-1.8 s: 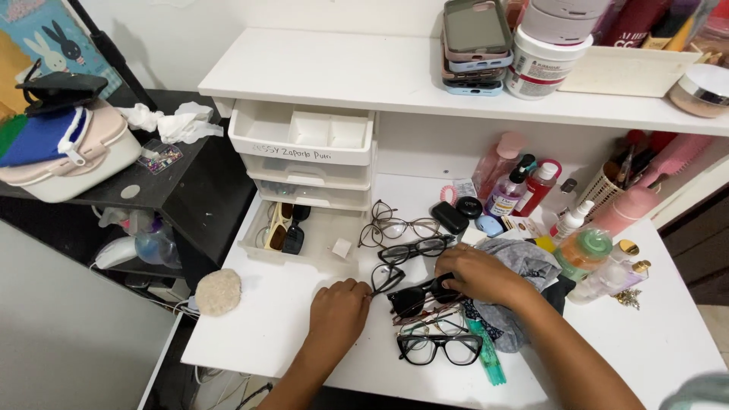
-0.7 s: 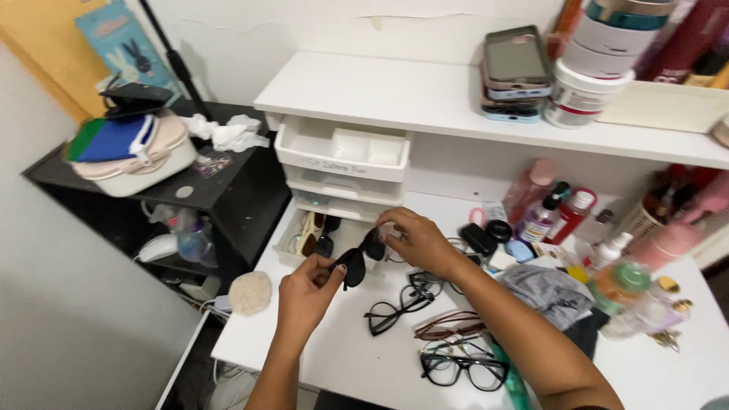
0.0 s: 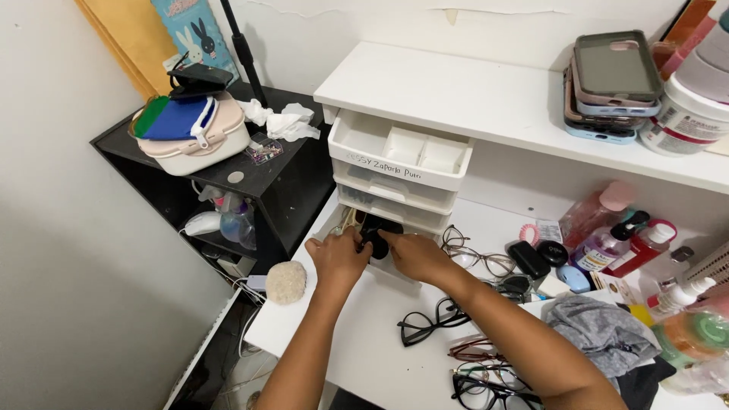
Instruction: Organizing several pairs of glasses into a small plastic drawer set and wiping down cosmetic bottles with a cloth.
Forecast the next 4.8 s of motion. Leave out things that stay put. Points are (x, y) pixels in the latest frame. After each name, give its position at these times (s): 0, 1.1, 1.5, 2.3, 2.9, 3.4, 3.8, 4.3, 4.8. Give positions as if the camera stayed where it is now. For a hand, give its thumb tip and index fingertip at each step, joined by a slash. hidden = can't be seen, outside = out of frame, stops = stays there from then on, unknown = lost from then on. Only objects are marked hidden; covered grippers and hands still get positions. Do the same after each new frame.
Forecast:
brown sunglasses: (473, 347) (473, 347) (473, 347) (508, 338) (504, 312) (422, 269) (395, 239) (391, 241) (400, 237)
left hand: (370, 246)/(361, 244) (371, 253)/(365, 242) (457, 272)/(451, 266) (509, 347)/(505, 333) (512, 331)/(505, 308) (419, 278)/(415, 274) (385, 242)/(378, 238) (387, 246)/(377, 238) (398, 248)/(388, 240)
right hand: (395, 250)/(381, 230) (403, 256)/(384, 236) (471, 268)/(460, 251) (544, 338)/(542, 332) (548, 315)/(541, 307) (465, 259)/(459, 248) (410, 241)/(402, 239) (410, 258)/(391, 240) (452, 239)/(436, 225)

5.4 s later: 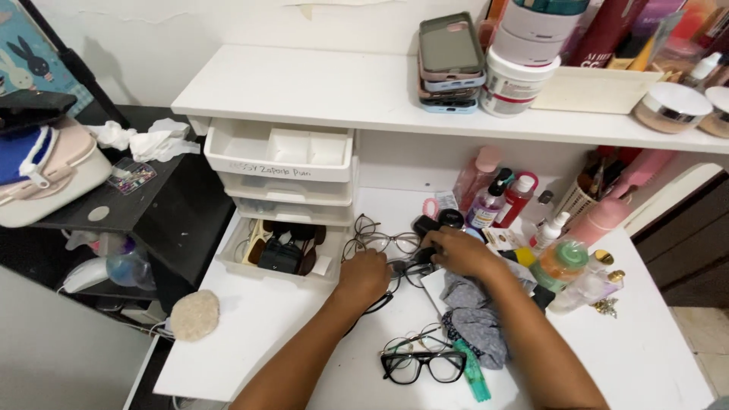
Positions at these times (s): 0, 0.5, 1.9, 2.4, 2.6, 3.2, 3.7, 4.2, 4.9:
gray tinted sunglasses: (410, 263) (418, 254) (287, 251) (296, 255) (300, 256) (303, 258) (310, 255) (318, 252) (318, 252)
slim black-framed glasses: (408, 274) (408, 274) (408, 274) (408, 274) (408, 274) (408, 274) (408, 274) (403, 279) (382, 252)
left hand: (390, 269)/(380, 265) (393, 266)/(389, 259) (302, 261)/(293, 263) (304, 264)/(294, 255) (303, 263)/(293, 257) (293, 262)/(298, 262) (329, 258)/(328, 257) (390, 288)/(377, 277) (367, 271)/(367, 251)
right hand: (434, 262)/(426, 245) (437, 253)/(438, 241) (315, 245)/(304, 239) (316, 254)/(301, 246) (315, 251)/(312, 251) (319, 264)/(326, 259) (359, 230)/(357, 223) (427, 274)/(420, 261) (405, 235)/(400, 225)

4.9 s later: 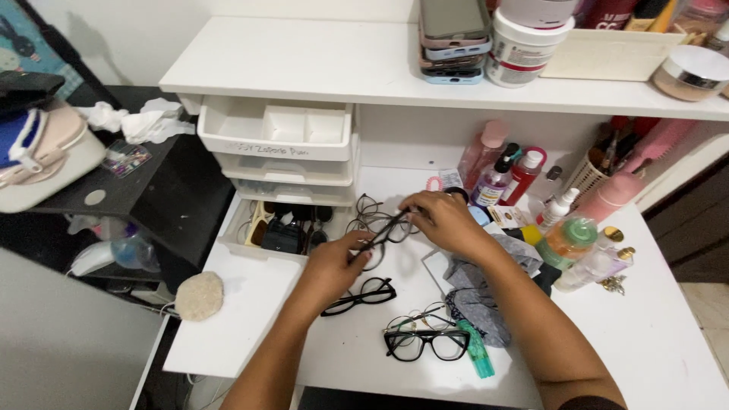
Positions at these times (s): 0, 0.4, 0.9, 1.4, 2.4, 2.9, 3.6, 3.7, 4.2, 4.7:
slim black-framed glasses: (384, 236) (292, 241) (313, 233) (329, 226) (313, 233) hidden hidden hidden hidden hidden
thin brown-framed glasses: (384, 222) (384, 222) (384, 222) (382, 225) (395, 232) (303, 239) (302, 247) (303, 242) (318, 235) (317, 239)
left hand: (369, 255)/(369, 235) (278, 251)/(275, 246) (316, 235)/(310, 236) (332, 232)/(322, 226) (374, 235)/(368, 207) (287, 243)/(290, 240) (285, 251)/(286, 261) (287, 249)/(289, 256) (316, 234)/(312, 236) (312, 238)/(309, 233)
right hand: (409, 218)/(403, 208) (324, 221)/(317, 213) (323, 227)/(320, 222) (380, 200)/(377, 199) (410, 233)/(405, 219) (357, 229)/(349, 207) (350, 237)/(348, 229) stops

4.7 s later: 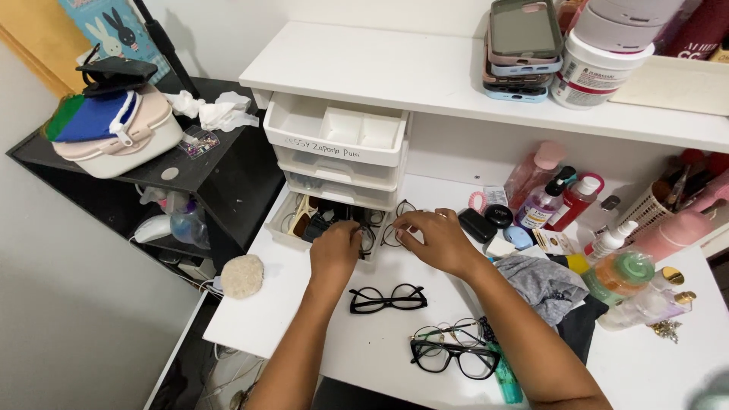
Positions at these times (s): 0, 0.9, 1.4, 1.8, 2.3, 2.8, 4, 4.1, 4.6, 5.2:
rounded black-framed glasses: (387, 298) (387, 298) (387, 298) (388, 298) (387, 288) (341, 234) (351, 228) (354, 228) (349, 223) hidden
thick black cat-eye glasses: (453, 358) (453, 358) (453, 358) (453, 358) (453, 358) (453, 358) (453, 358) (453, 358) (453, 358) (429, 293)
wire-rimmed glasses: (447, 335) (447, 335) (447, 335) (447, 335) (447, 335) (447, 335) (447, 335) (447, 335) (447, 335) (428, 286)
left hand: (359, 232)/(356, 227) (403, 249)/(403, 240) (407, 268)/(400, 254) (388, 305)/(387, 285) (386, 304)/(382, 279) (332, 231)/(324, 246) (354, 222)/(348, 221) (356, 225)/(349, 222) (389, 253)/(381, 236) (420, 314)/(417, 287)
right hand: (398, 236)/(398, 230) (414, 243)/(395, 227) (426, 261)/(423, 258) (410, 291)/(409, 286) (407, 285)/(409, 282) (365, 234)/(357, 232) (412, 233)/(407, 230) (407, 237)/(402, 233) (431, 315)/(433, 302) (441, 305)/(440, 282)

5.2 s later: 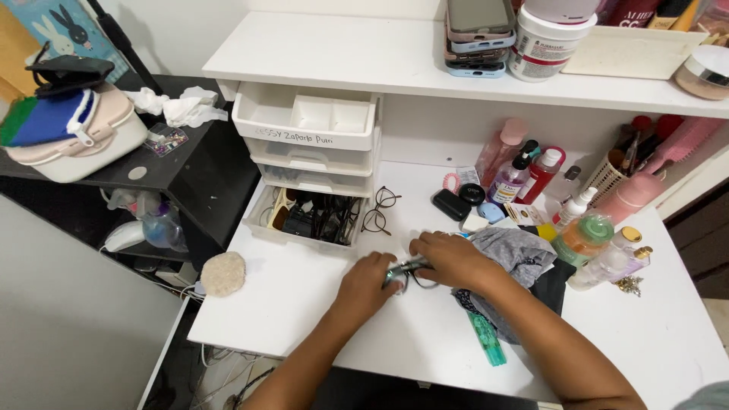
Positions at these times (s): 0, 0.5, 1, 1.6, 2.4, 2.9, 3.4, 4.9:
thick black cat-eye glasses: (408, 271) (407, 266) (410, 255) (284, 220) (264, 204) (277, 208) (297, 209) (291, 210)
left hand: (401, 292)/(395, 266) (387, 269)/(381, 257) (373, 249)/(387, 263) (267, 234)/(261, 227) (250, 213)/(243, 207) (263, 209)/(257, 208) (282, 209)/(270, 198) (373, 229)/(366, 214)
right hand: (420, 281)/(417, 259) (434, 281)/(426, 252) (434, 264)/(420, 236) (310, 220)/(294, 198) (299, 207)/(289, 207) (298, 210)/(287, 207) (316, 206)/(309, 203) (394, 224)/(394, 215)

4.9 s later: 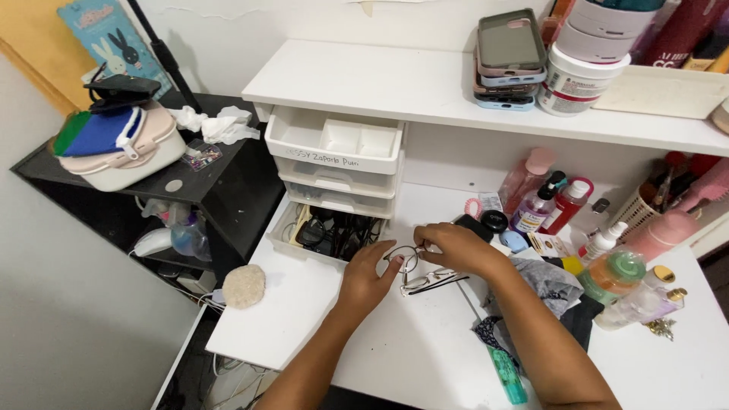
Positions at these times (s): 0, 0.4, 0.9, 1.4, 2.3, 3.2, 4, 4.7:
round thin-framed glasses: (415, 252) (387, 253) (336, 248) (306, 233) (315, 230) hidden hidden hidden
wire-rimmed glasses: (431, 281) (431, 281) (431, 281) (431, 281) (431, 281) (431, 281) (409, 273) (272, 231)
left hand: (400, 259)/(393, 242) (358, 268)/(364, 251) (300, 262)/(330, 262) (287, 241)/(288, 241) (308, 226)/(308, 229) (351, 244)/(344, 225) (407, 288)/(393, 257) (254, 238)/(253, 231)
right hand: (421, 255)/(421, 245) (389, 254)/(386, 241) (338, 251)/(328, 232) (332, 225)/(329, 219) (338, 222)/(337, 218) (388, 244)/(387, 242) (433, 274)/(423, 259) (297, 237)/(287, 207)

